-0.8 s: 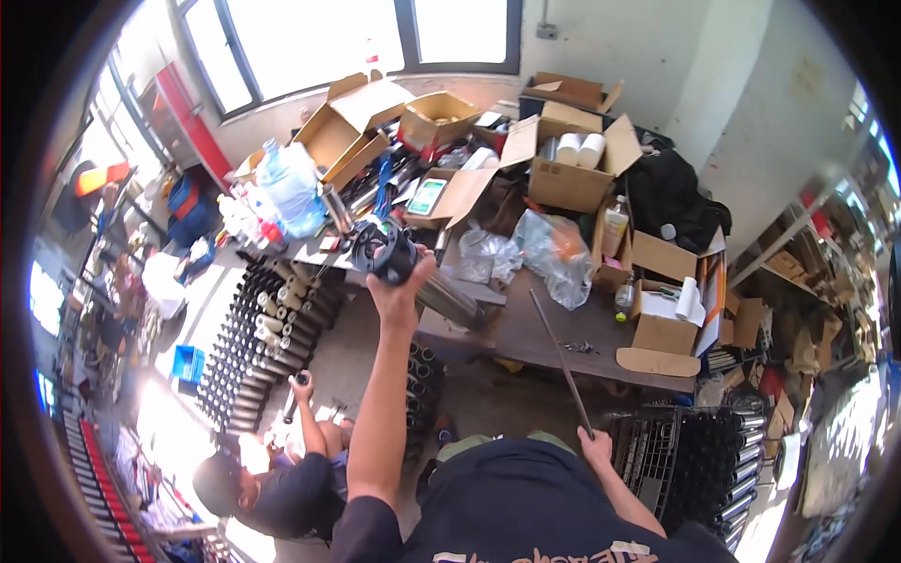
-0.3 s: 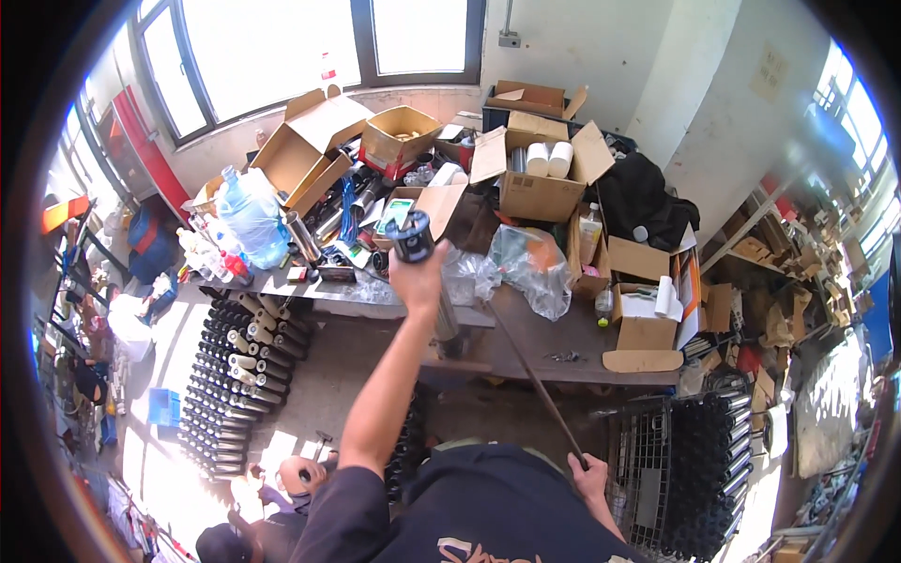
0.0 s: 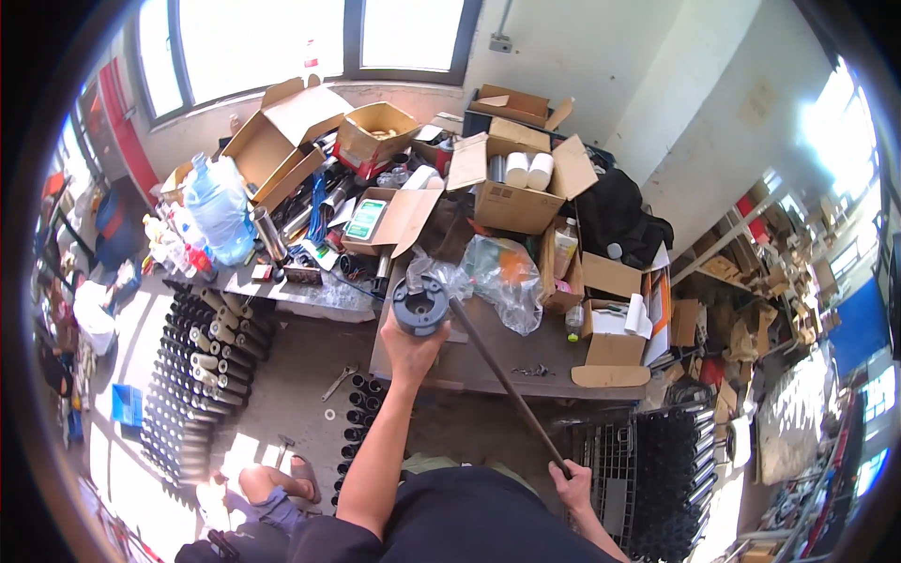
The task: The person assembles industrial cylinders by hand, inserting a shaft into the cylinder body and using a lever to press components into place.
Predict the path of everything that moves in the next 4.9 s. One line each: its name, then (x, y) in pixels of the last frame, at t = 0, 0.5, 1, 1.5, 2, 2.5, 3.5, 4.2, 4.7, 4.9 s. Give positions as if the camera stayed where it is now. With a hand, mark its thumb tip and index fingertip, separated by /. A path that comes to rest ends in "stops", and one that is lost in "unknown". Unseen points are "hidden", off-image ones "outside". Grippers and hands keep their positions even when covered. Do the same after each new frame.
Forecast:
steel cylinder with black end caps: (420, 321) (406, 330) (399, 329) (399, 329) (399, 329) (399, 329) (399, 329) (442, 361) (425, 360) (419, 369)
long metal rod: (507, 383) (474, 398) (340, 414) (541, 189) (419, 284) (421, 259) (431, 335) (518, 394) (497, 369) (494, 373)
left hand: (444, 322)/(427, 303) (434, 320)/(424, 291) (521, 298)/(495, 282) (453, 334)/(454, 372) (386, 359)/(397, 350) (310, 305)/(297, 304) (373, 238)/(355, 220) (419, 386)/(477, 368) (404, 362)/(416, 337) (386, 362)/(429, 357)
right hand: (555, 464)/(560, 473) (547, 407)/(562, 363) (353, 507)/(349, 500) (433, 147)/(442, 140) (425, 170)/(440, 176) (532, 216)/(530, 209) (588, 363)/(599, 385) (542, 437)/(544, 462) (499, 403)/(502, 413) (496, 403)/(493, 410)

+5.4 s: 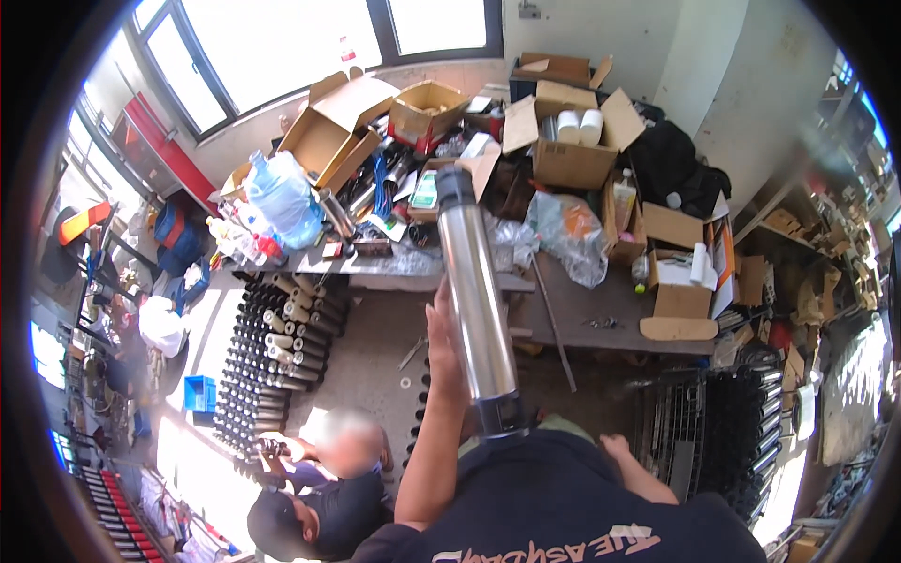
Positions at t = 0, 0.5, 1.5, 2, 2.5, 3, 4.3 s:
steel cylinder with black end caps: (477, 298) (487, 306) (483, 301) (478, 309) (484, 309) (491, 301) (713, 458)
left hand: (428, 304)/(486, 291) (450, 296)/(510, 302) (454, 294)/(499, 279) (452, 293)/(497, 301) (458, 292)/(502, 303) (459, 311)/(520, 336) (608, 438)/(601, 429)
right hand: (600, 437)/(608, 440) (588, 433)/(593, 435) (587, 437)/(591, 441) (574, 386)/(585, 378) (581, 387)/(597, 385) (585, 436)/(601, 438) (704, 479)/(708, 485)

